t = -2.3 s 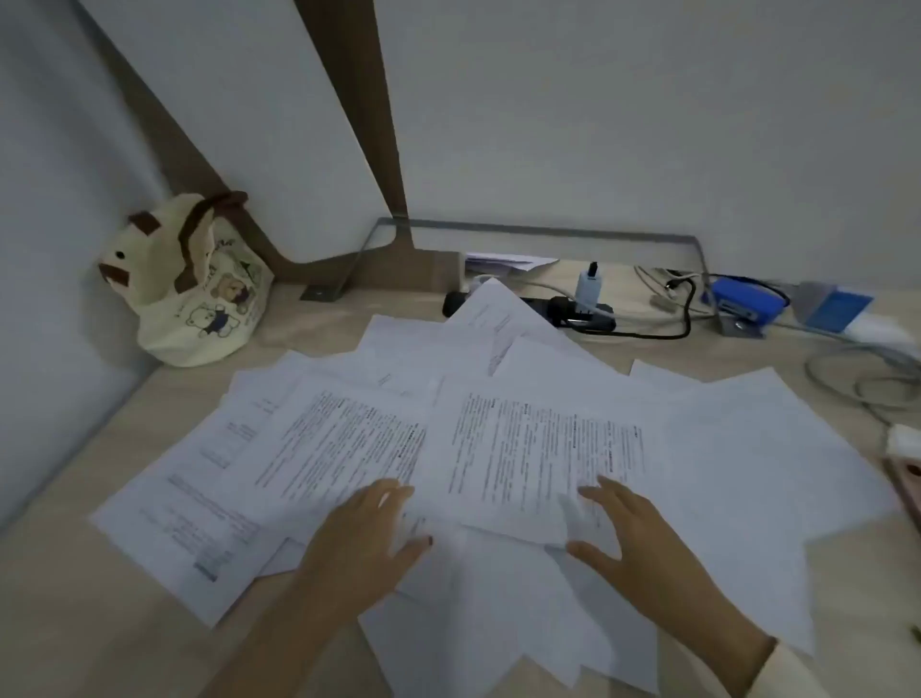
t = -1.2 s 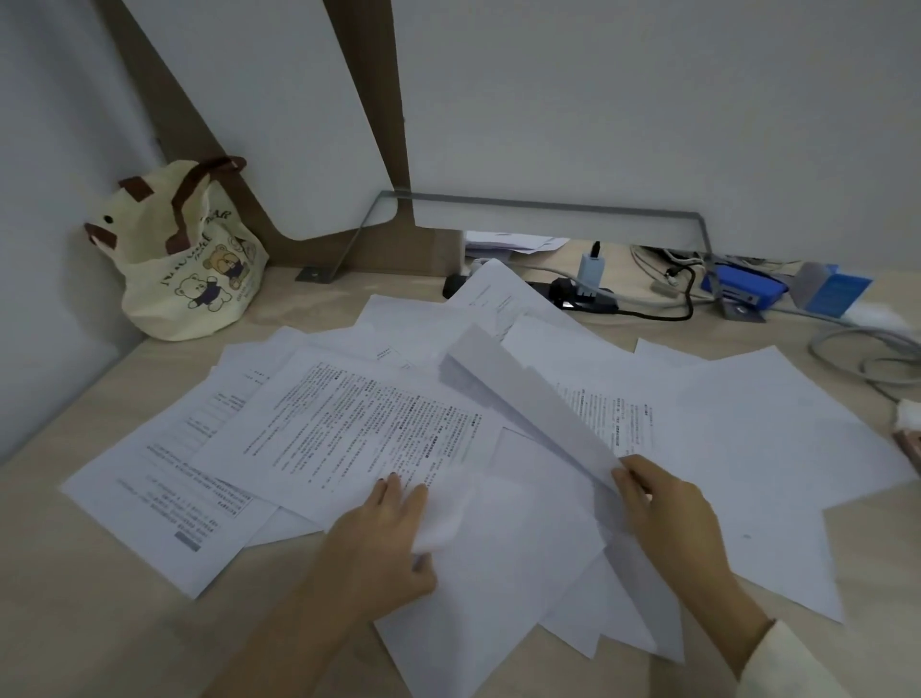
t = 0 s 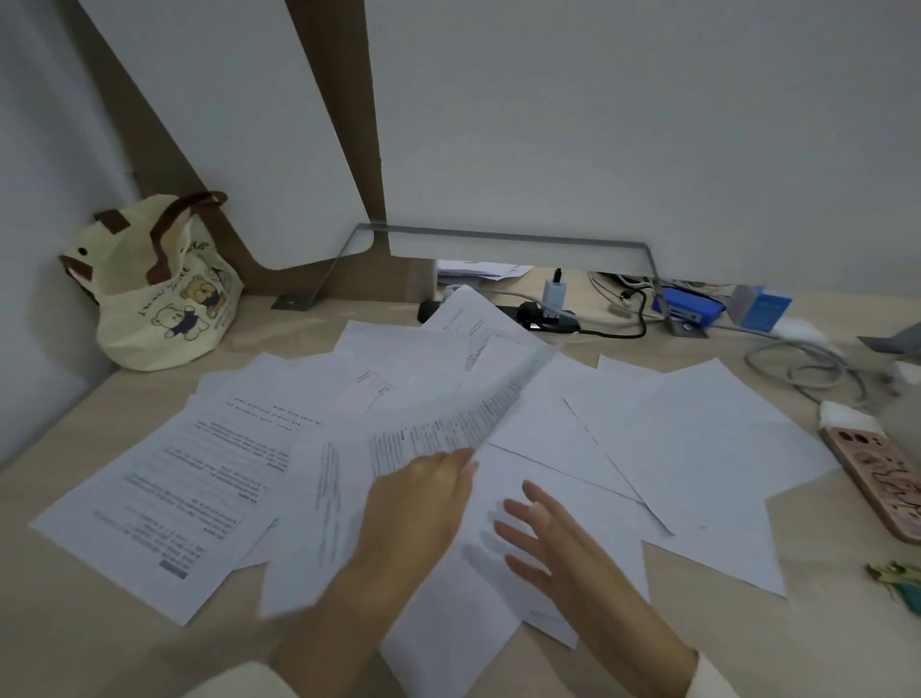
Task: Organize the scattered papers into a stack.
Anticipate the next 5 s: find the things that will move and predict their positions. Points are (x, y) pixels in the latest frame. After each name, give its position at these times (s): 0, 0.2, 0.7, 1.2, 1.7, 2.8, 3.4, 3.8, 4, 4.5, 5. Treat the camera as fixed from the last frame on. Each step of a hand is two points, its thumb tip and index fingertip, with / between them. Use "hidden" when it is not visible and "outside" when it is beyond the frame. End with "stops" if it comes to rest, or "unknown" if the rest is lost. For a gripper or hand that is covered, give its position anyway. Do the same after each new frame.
printed paper sheet: (403, 461) (470, 475) hidden hidden hidden hidden hidden hidden hidden hidden hidden
stack of printed papers: hidden hidden (521, 498) (486, 508) (473, 521) (484, 504) (464, 492) (441, 476) (442, 481) (421, 510) (462, 490)
printed paper sheet: (698, 439) (698, 439) (698, 439) (697, 434) (574, 429) (488, 505) hidden hidden hidden hidden hidden
printed paper sheet: hidden hidden hidden hidden hidden (597, 426) (592, 416) (604, 388) (613, 346) (522, 430) (468, 475)
left hand: (475, 454)/(474, 442) (548, 546)/(546, 505) (451, 482)/(447, 467) (410, 498)/(413, 484) (408, 498)/(414, 486) (418, 501)/(423, 475) (390, 490)/(394, 468) (376, 488)/(376, 466) (380, 490)/(382, 468) (387, 485)/(390, 464) (408, 496)/(397, 468)
right hand: (520, 501)/(508, 482) (537, 496)/(516, 490) (590, 454)/(573, 441) (665, 501)/(661, 466) (648, 383)/(612, 368) (530, 388)/(536, 359) (609, 498)/(612, 470) (670, 439)/(657, 452) (672, 413)/(649, 402) (612, 470)/(597, 472) (565, 485)/(550, 476)

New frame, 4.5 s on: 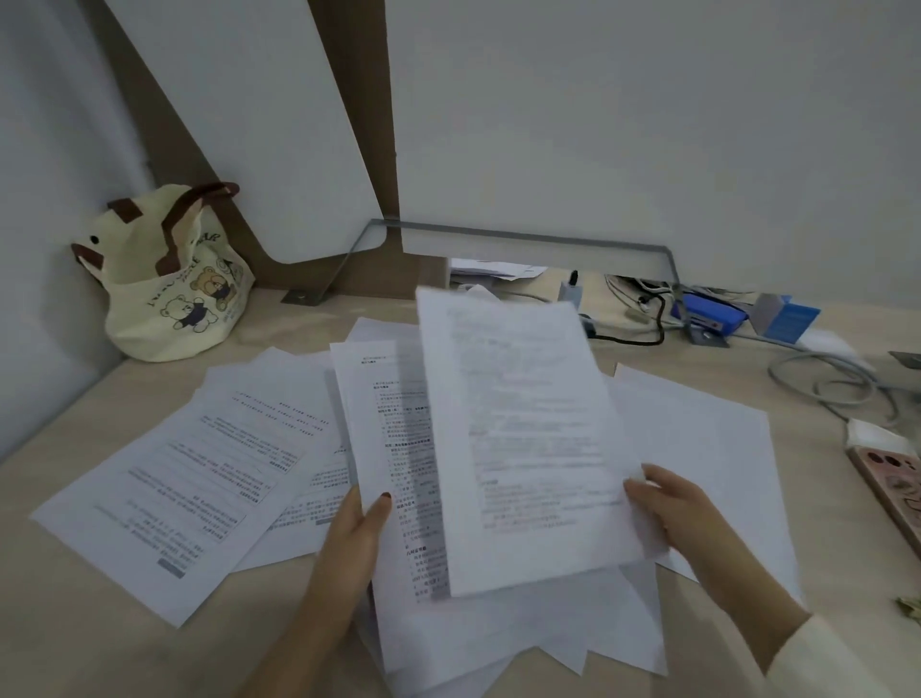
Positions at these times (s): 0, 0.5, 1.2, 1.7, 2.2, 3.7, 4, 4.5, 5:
stack of printed papers: (424, 518) (468, 499) (458, 495) (478, 495) (484, 496) (438, 468) (431, 468) (467, 512) (516, 488)
printed paper sheet: (532, 439) (475, 484) hidden hidden hidden hidden hidden hidden hidden
printed paper sheet: (698, 446) (698, 446) (681, 455) (722, 466) (708, 467) (552, 534) (551, 528) (544, 506) (544, 455)
left hand: (390, 491)/(394, 469) (412, 503)/(401, 472) (395, 502)/(391, 473) (409, 510)/(408, 483) (412, 507)/(405, 482) (396, 494)/(396, 463) (391, 504)/(395, 473) (419, 484)/(430, 480) (441, 486)/(441, 457)
right hand: (626, 485)/(610, 487) (575, 498)/(560, 488) (630, 530)/(652, 483) (677, 545)/(705, 501) (730, 504)/(748, 521) (613, 563)/(581, 540) (664, 529)/(622, 503) (608, 456)/(594, 412) (622, 429)/(629, 431)

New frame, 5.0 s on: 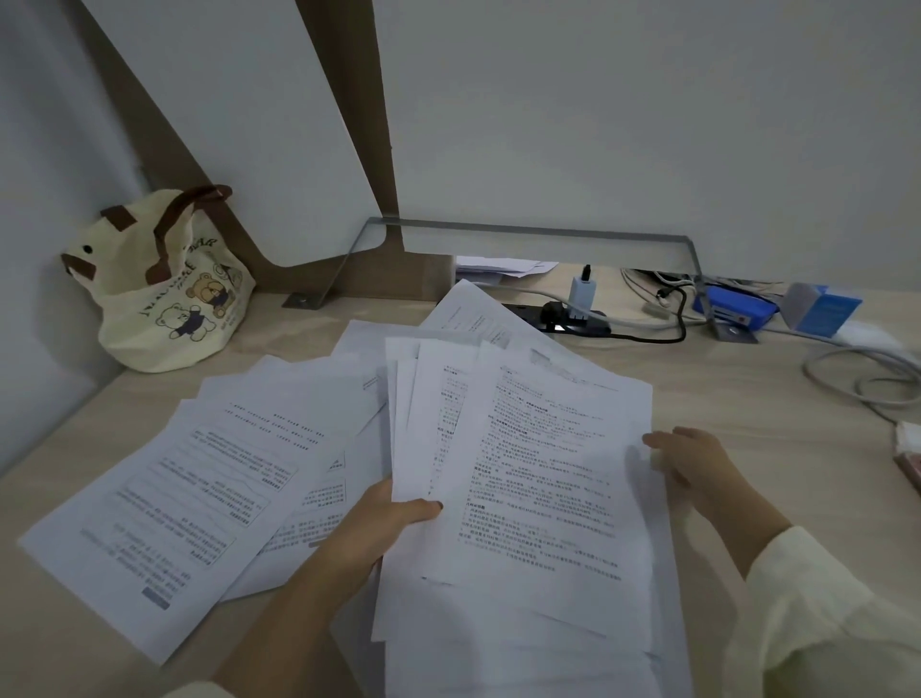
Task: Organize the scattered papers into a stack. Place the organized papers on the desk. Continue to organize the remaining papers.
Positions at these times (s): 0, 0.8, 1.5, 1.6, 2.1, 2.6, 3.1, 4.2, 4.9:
stack of printed papers: (525, 504) (536, 378) (530, 213) (512, 281) (489, 376) (520, 401) (700, 527) (619, 538) (619, 538)
printed paper sheet: (194, 496) (194, 496) (194, 496) (194, 496) (194, 496) (194, 496) (194, 496) (194, 496) (235, 475)
left hand: (443, 505)/(444, 472) (434, 441)/(431, 396) (417, 303)/(406, 261) (418, 294)/(396, 259) (411, 329)/(380, 297) (415, 428)/(412, 374) (561, 472)/(574, 466) (482, 506)/(481, 476) (223, 574)/(222, 505)
right hand: (641, 438)/(649, 440) (648, 373)/(638, 335) (628, 279)/(628, 221) (625, 281)/(626, 224) (602, 362)/(580, 335) (610, 436)/(600, 393) (788, 507)/(771, 492) (641, 522)/(618, 516) (354, 486)/(364, 465)

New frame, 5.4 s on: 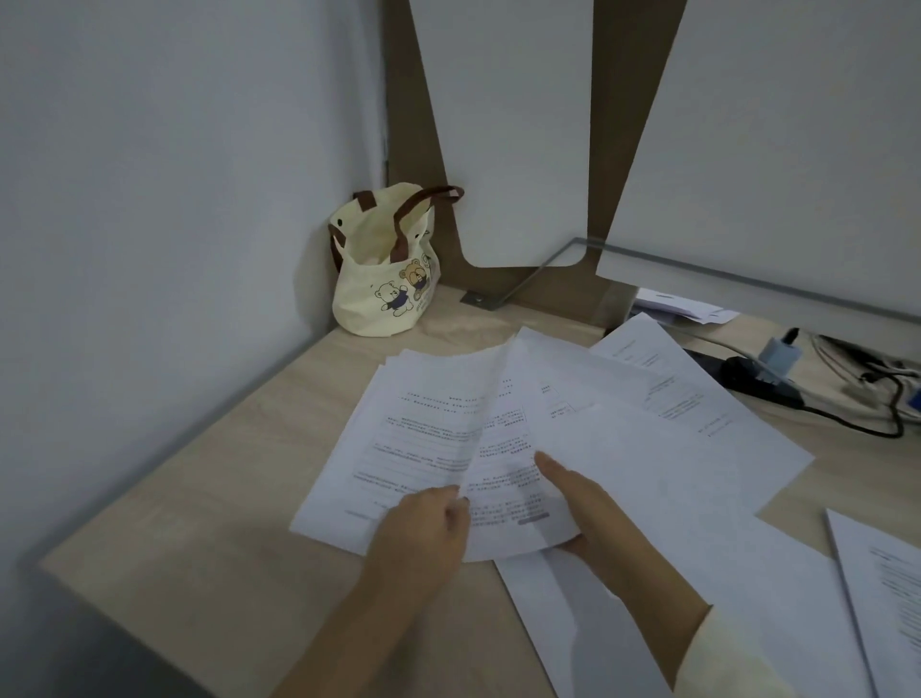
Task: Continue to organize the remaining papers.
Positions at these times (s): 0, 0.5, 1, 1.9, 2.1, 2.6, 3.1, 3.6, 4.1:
printed paper sheet: (410, 453) (460, 539) (477, 621) (482, 520) (481, 519) hidden hidden hidden hidden
stack of printed papers: (504, 475) (520, 508) (511, 607) (480, 546) (479, 545) (464, 553) (478, 560) (472, 576) (464, 571)
printed paper sheet: hidden hidden hidden (666, 589) (676, 486) (542, 416) (505, 456) (560, 504) (551, 555)
left hand: (472, 491)/(469, 506) (502, 485)/(496, 408) (544, 559)/(571, 455) (400, 490)/(402, 465) (396, 496)/(401, 459) (397, 492)/(409, 468) (396, 468)/(418, 471) (417, 490)/(422, 471) (411, 480)/(421, 481)
right hand: (531, 459)/(517, 462) (582, 522)/(557, 499) (565, 585)/(552, 537) (698, 555)/(709, 555) (781, 480)/(772, 482) (567, 535)/(559, 528) (548, 508)/(540, 506) (690, 500)/(670, 496) (667, 517)/(650, 507)

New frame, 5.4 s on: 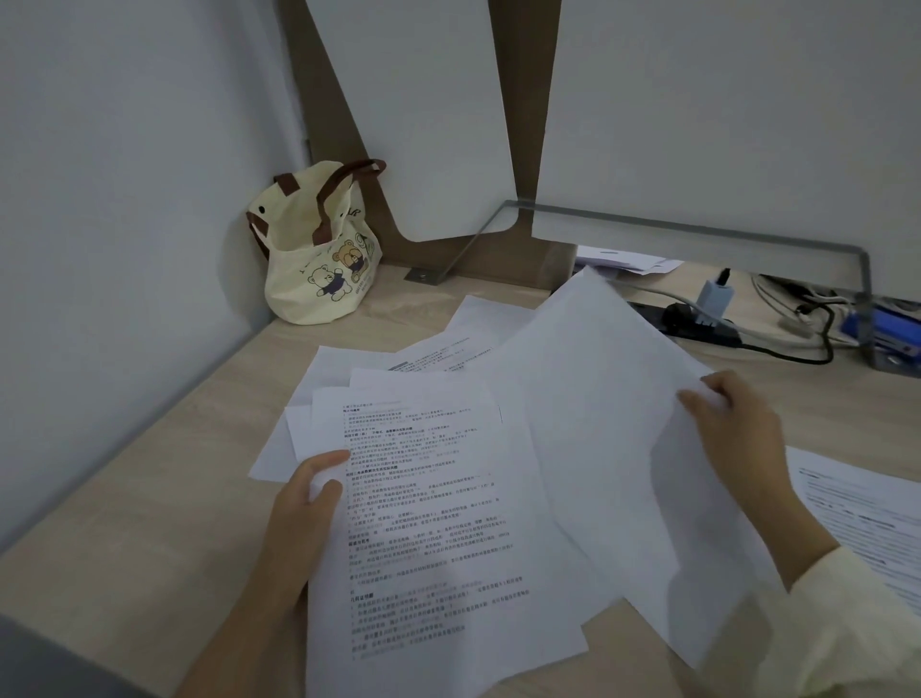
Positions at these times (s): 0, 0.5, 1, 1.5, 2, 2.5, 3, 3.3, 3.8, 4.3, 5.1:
stack of printed papers: (432, 525) (448, 515) (428, 549) (453, 540) (453, 535) (469, 533) (455, 562) (450, 525) (454, 527) (455, 524) (469, 528)
printed paper sheet: (626, 446) (487, 328) (425, 488) (439, 495) (440, 504) hidden hidden hidden hidden hidden hidden
printed paper sheet: hidden hidden hidden hidden (585, 491) (581, 352) (502, 443) (441, 496) hidden hidden hidden
printed paper sheet: hidden hidden hidden hidden hidden hidden hidden (594, 450) (572, 475) (648, 364) (494, 532)
left hand: (337, 480)/(355, 452) (345, 483)/(366, 452) (360, 481)/(378, 482) (367, 482)/(374, 496) (366, 474)/(376, 496) (366, 470)/(384, 481) (371, 482)/(380, 501) (364, 472)/(377, 470) (367, 487)/(374, 464) (376, 494)/(367, 447) (350, 468)/(369, 461)
right hand: (687, 385)/(690, 392) (561, 362)/(559, 371) (413, 527)/(419, 529) (543, 468)/(554, 441) (577, 474)/(588, 449) (698, 424)/(683, 416) (633, 475)/(617, 471) (596, 495)/(558, 486) (609, 494)/(611, 505) (687, 465)/(679, 467) (551, 397)/(530, 372)

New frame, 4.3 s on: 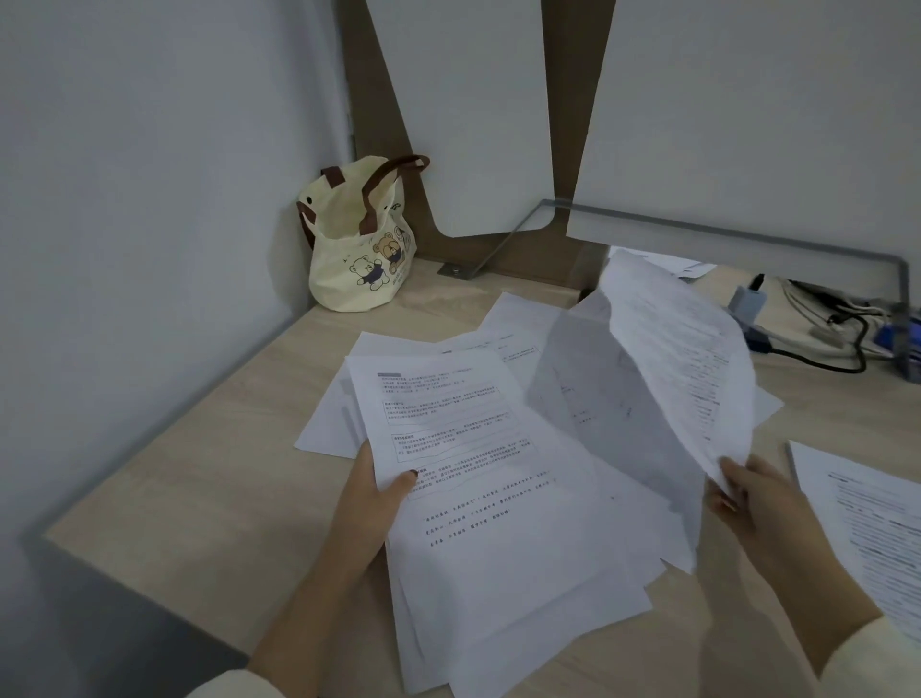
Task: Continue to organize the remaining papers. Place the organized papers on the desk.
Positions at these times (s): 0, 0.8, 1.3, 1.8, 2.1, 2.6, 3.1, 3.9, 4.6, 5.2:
stack of printed papers: (489, 504) (504, 506) (490, 509) (518, 505) (535, 505) (522, 485) (564, 384) (592, 373) outside outside
printed paper sheet: (684, 360) (524, 516) (521, 523) (525, 518) hidden hidden hidden hidden hidden hidden
left hand: (416, 471)/(408, 427) (393, 444)/(409, 440) (435, 467)/(433, 433) (420, 461)/(418, 429) (430, 471)/(439, 434) (447, 429)/(441, 389) (484, 367)/(473, 316) (498, 441)/(502, 400) (833, 559)/(838, 518) (873, 624)/(836, 540)
right hand: (719, 460)/(712, 460) (585, 388)/(565, 365) (459, 411)/(444, 380) (608, 451)/(608, 454) (628, 404)/(621, 430) (596, 457)/(580, 442) (662, 367)/(665, 312) (655, 455)/(639, 428) outside outside

